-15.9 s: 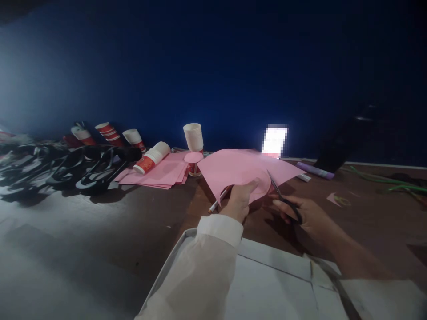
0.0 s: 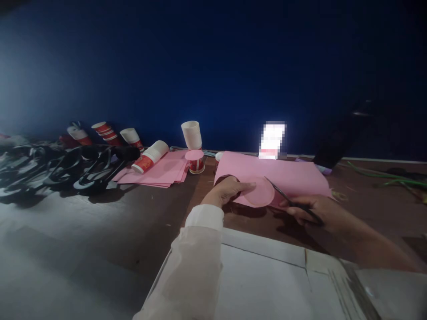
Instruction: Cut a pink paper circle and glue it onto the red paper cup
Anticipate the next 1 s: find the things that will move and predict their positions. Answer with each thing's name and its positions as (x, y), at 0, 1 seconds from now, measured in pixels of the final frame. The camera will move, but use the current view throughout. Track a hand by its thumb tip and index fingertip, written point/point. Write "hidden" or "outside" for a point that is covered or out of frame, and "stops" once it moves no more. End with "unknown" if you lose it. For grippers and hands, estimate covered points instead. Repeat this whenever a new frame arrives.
pink paper sheet: (275, 173) (283, 168)
black-handled scissors: (290, 202) (277, 192)
left hand: (258, 185)/(250, 188) (259, 173)/(256, 179)
right hand: (282, 209)/(285, 214) (267, 195)/(263, 194)

